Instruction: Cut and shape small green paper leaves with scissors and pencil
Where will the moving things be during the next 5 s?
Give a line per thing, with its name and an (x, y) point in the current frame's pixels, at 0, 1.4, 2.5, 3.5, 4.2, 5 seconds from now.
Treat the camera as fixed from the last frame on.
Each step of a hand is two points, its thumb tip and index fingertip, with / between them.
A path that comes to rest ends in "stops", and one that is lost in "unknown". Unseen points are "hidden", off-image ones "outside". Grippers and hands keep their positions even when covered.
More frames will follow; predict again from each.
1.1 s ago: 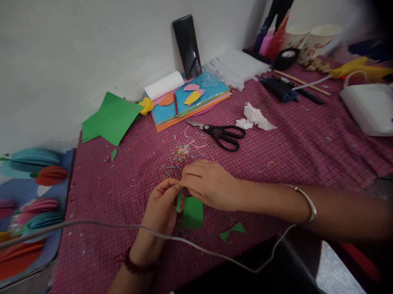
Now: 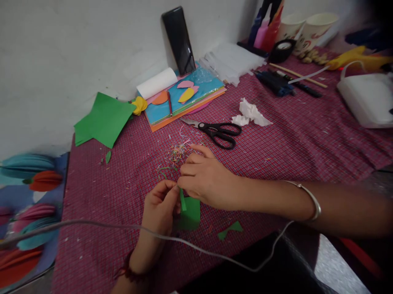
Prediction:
narrow green paper strip: (182, 199) (183, 198) (182, 193) (180, 192) (184, 196) (184, 202)
white plastic floss pick: hidden hidden (191, 172) (192, 183) hidden hidden
left hand: (180, 187)/(179, 193) (186, 194)/(182, 201) (178, 191)/(181, 202) (173, 189)/(177, 198) (180, 195)/(182, 206) (181, 194)/(183, 200)
right hand: (181, 185)/(186, 187) (186, 188)/(184, 192) (182, 187)/(181, 186) (188, 192)/(179, 187) (188, 193)/(186, 195) (189, 192)/(191, 198)

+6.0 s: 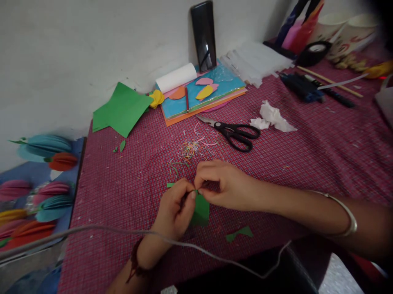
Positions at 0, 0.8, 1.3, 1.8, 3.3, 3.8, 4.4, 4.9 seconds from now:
narrow green paper strip: (196, 193) (197, 202) (195, 196) (193, 190) (195, 199) (188, 202) (197, 192) (196, 195)
white plastic floss pick: hidden hidden (198, 187) (203, 181) hidden hidden hidden hidden
left hand: (196, 193)/(196, 204) (197, 190)/(196, 198) (191, 193)/(195, 201) (186, 186)/(187, 194) (194, 193)/(191, 199) (192, 191)/(189, 199) (197, 194)/(195, 199) (197, 191)/(192, 196)
right hand: (203, 189)/(202, 195) (198, 193)/(202, 198) (198, 181)/(196, 178) (197, 186)/(193, 187) (201, 190)/(199, 196) (195, 196)/(192, 195) (202, 188)/(202, 193) (195, 191)/(199, 194)

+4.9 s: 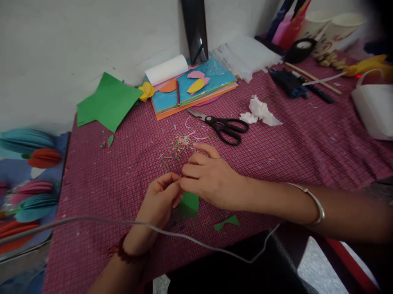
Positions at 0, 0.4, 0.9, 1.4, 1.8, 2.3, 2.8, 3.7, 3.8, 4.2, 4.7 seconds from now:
left hand: (186, 183)/(182, 189) (182, 186)/(182, 192) (189, 186)/(186, 191) (185, 184)/(183, 189) (181, 184)/(180, 188) (185, 182)/(184, 190) (187, 185)/(182, 189) (184, 188)/(185, 196) (184, 187)/(184, 196) (183, 182)/(183, 190) (186, 181)/(181, 187)
right hand: (184, 184)/(188, 186) (190, 182)/(185, 186) (190, 181)/(188, 182) (191, 180)/(187, 183) (186, 182)/(183, 186) (190, 178)/(191, 184) (186, 183)/(190, 187) (191, 184)/(190, 189) (190, 184)/(191, 189) (191, 182)/(189, 187) (186, 179)/(190, 184)

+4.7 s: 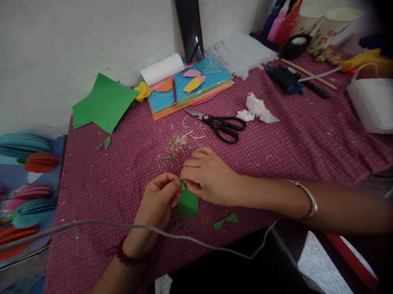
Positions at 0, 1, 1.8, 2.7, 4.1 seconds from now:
narrow green paper strip: (182, 185) (184, 184) hidden (169, 155) (172, 165)
left hand: (184, 181)/(179, 186) (184, 183)/(183, 191) (186, 183)/(184, 187) (172, 156)/(169, 164) (174, 173)/(173, 175)
right hand: (184, 178)/(188, 184) (188, 178)/(193, 185) (186, 175)/(188, 180) (176, 152)/(172, 157) (176, 166)/(177, 170)

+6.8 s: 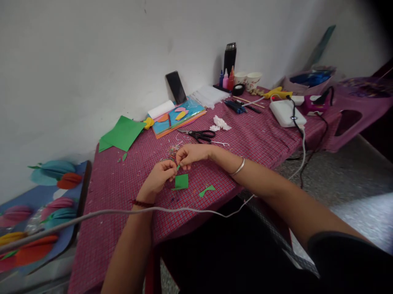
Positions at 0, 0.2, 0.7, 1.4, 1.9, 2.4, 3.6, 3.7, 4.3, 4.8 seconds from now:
narrow green paper strip: (178, 167) (179, 166) (176, 167) (114, 163) stops
narrow green paper strip: hidden hidden hidden (165, 171) (165, 171) (169, 169) (166, 155) (164, 156) (161, 156) (162, 160)
left hand: (177, 172)/(176, 172) (175, 173)/(174, 173) (174, 173)/(173, 172) (112, 164)/(112, 164) (111, 168)/(111, 168) (166, 173)/(167, 173) (169, 151)/(168, 157) (168, 152)/(167, 157) (161, 159)/(165, 159) (164, 155)/(166, 157)
right hand: (181, 167)/(180, 167) (184, 164)/(180, 165) (190, 150)/(187, 151) (181, 156)/(182, 158) (181, 159)/(183, 160) (183, 158)/(182, 160) (218, 141)/(219, 142) (219, 142)/(220, 143) (224, 145)/(223, 146) (219, 147)/(215, 148)

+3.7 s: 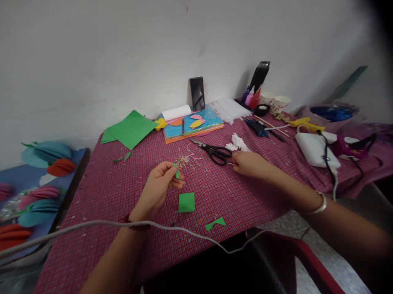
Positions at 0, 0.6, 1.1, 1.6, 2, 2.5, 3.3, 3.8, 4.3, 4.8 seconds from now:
narrow green paper strip: (177, 172) (174, 173) (173, 178) (173, 176) (180, 175) (180, 175) (178, 178) (181, 181) (184, 179) (186, 184)
white plastic floss pick: (232, 164) (236, 169) (231, 169) (179, 167) (181, 168) (181, 168) hidden hidden hidden (194, 177)
left hand: (181, 168)/(177, 171) (171, 174)/(176, 175) (176, 170)/(177, 172) (176, 170)/(173, 169) (182, 171)/(180, 170) (182, 172)/(180, 170) (177, 171)/(178, 173) (181, 172)/(181, 177) (183, 178)/(184, 181) (186, 179)/(184, 183)
right hand: (235, 163)/(235, 164) (241, 168)/(239, 170) (236, 171)/(230, 170) (180, 168)/(184, 172) (181, 170)/(185, 175) (181, 171)/(175, 169) (184, 174)/(174, 173) (187, 175)/(177, 176) (186, 177)/(187, 178) (190, 178)/(189, 179)

